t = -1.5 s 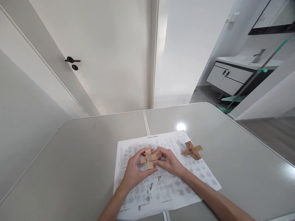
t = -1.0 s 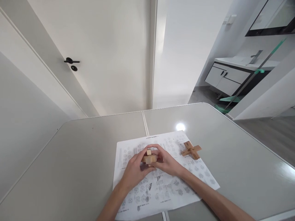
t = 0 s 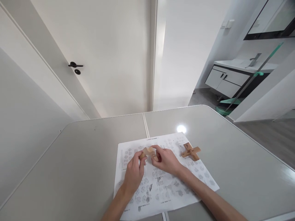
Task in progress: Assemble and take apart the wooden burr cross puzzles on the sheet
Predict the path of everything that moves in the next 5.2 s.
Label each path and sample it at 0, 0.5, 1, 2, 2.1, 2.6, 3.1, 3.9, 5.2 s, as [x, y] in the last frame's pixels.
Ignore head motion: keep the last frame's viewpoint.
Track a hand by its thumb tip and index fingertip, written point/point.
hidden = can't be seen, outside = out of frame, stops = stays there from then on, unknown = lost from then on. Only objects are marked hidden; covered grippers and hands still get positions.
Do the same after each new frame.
light wooden block burr puzzle: [148, 152] [149, 151] [150, 154] [152, 157] [151, 157] [147, 163] [138, 157] [127, 151] [124, 151]
brown wooden flat-slat cross puzzle: [191, 152] [191, 152] [191, 152] [191, 152] [191, 152] [191, 152] [191, 152] [190, 148] [151, 162]
left hand: [143, 157]/[145, 155] [146, 156]/[148, 157] [146, 157]/[146, 159] [146, 168]/[144, 164] [148, 168]/[146, 158] [152, 171]/[149, 151] [146, 161]/[140, 150] [133, 149]/[129, 144] [155, 176]/[152, 151]
right hand: [156, 160]/[151, 151] [152, 154]/[158, 159] [153, 157]/[156, 164] [160, 158]/[164, 160] [159, 160]/[160, 159] [157, 167]/[148, 163] [157, 166]/[149, 159] [194, 154]/[196, 156] [158, 162]/[156, 164]

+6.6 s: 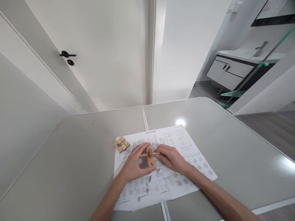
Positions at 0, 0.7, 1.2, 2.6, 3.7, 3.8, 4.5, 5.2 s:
brown wooden flat-slat cross puzzle: [150, 155] [150, 156] [149, 155] [149, 156] [150, 153] [150, 153] [138, 150] [136, 145]
left hand: [155, 169]/[151, 144] [155, 170]/[151, 145] [152, 163]/[149, 142] [151, 159]/[145, 139] [141, 157]/[140, 137] [147, 164]/[145, 138] [144, 158]/[135, 140] [141, 151]/[130, 136]
right hand: [157, 154]/[155, 158] [156, 155]/[154, 157] [160, 149]/[157, 150] [158, 155]/[163, 162] [159, 150]/[163, 159] [159, 150]/[163, 159] [167, 140]/[170, 150] [145, 145]/[146, 149]

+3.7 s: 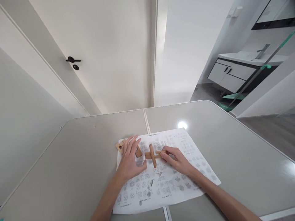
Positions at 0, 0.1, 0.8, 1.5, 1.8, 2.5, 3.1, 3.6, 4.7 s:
brown wooden flat-slat cross puzzle: [153, 155] [153, 155] [141, 152] [138, 147] [140, 148] stops
left hand: [144, 159]/[143, 139] [150, 167]/[147, 141] [146, 160]/[137, 142] [144, 154]/[133, 138] [146, 156]/[137, 139] [146, 155]/[146, 144] [138, 149]/[137, 141] [111, 143]/[110, 141] [126, 148]/[118, 140]
right hand: [162, 152]/[166, 162] [162, 152]/[165, 162] [169, 142]/[173, 152] [147, 147]/[148, 151] [148, 147]/[149, 152] [150, 141]/[154, 149] [154, 145]/[150, 147] [168, 147]/[166, 150] [168, 147]/[166, 151]

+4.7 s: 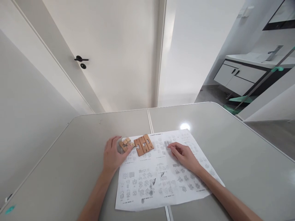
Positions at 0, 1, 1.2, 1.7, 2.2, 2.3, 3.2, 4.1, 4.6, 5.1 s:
light wooden block burr puzzle: [126, 145] [130, 144] [134, 144] [134, 142] [176, 151] [176, 151] [173, 150] [175, 149] [176, 144] [175, 145]
brown wooden flat-slat cross puzzle: [144, 145] [144, 145] [144, 145] [144, 145] [144, 143] [145, 143] [134, 143] stops
left hand: [129, 145]/[122, 137] [132, 146]/[125, 136] [133, 146]/[127, 137] [132, 145]/[127, 138] [173, 160]/[168, 145] [172, 160]/[167, 143] [165, 163]/[163, 145] [149, 139]/[154, 151] [156, 144]/[161, 146] [164, 152]/[167, 155]
right hand: [171, 146]/[169, 150] [171, 147]/[168, 151] [171, 147]/[168, 151] [171, 146]/[168, 150] [173, 143]/[170, 146] [172, 145]/[170, 145] [166, 163]/[163, 147] [174, 148]/[174, 145] [179, 141]/[171, 144] [174, 149]/[169, 150]

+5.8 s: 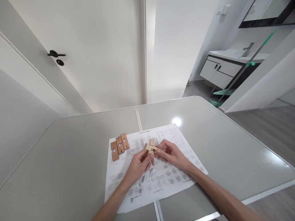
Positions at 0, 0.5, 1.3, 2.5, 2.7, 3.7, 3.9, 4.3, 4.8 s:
light wooden block burr puzzle: [151, 148] [151, 148] [144, 145] [151, 148] [151, 148] [151, 153] [153, 155] [152, 157] [151, 157]
left hand: [153, 153]/[155, 159] [153, 153]/[155, 159] [141, 144]/[144, 150] [149, 150]/[149, 151] [149, 149]/[148, 146] [153, 157]/[154, 146] [160, 164]/[155, 146] [158, 164]/[155, 147] [156, 166]/[156, 148]
right hand: [158, 150]/[159, 152] [157, 153]/[156, 153] [158, 148]/[157, 149] [159, 149]/[157, 146] [159, 151]/[159, 148] [156, 156]/[154, 153] [157, 156]/[155, 153] [159, 154]/[155, 151] [157, 152]/[156, 159]

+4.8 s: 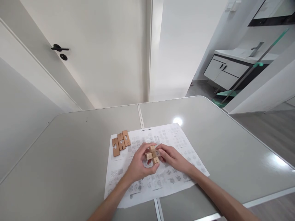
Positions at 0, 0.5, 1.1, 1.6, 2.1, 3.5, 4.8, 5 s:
light wooden block burr puzzle: [153, 155] [154, 156] [164, 131] [177, 129] stops
brown wooden flat-slat cross puzzle: [121, 142] [121, 142] [121, 142] [121, 142] [122, 140] [129, 145] [139, 148] [138, 148]
left hand: [157, 164]/[158, 145] [156, 166]/[159, 146] [152, 152]/[148, 139] [150, 151]/[152, 148] [129, 140]/[124, 131] [132, 155]/[128, 134] [143, 161]/[139, 135] [138, 162]/[135, 135]
right hand: [159, 150]/[157, 157] [159, 151]/[156, 159] [167, 134]/[168, 139] [173, 131]/[172, 130] [166, 137]/[166, 139] [169, 135]/[168, 135] [160, 144]/[160, 145] [158, 144]/[157, 146]

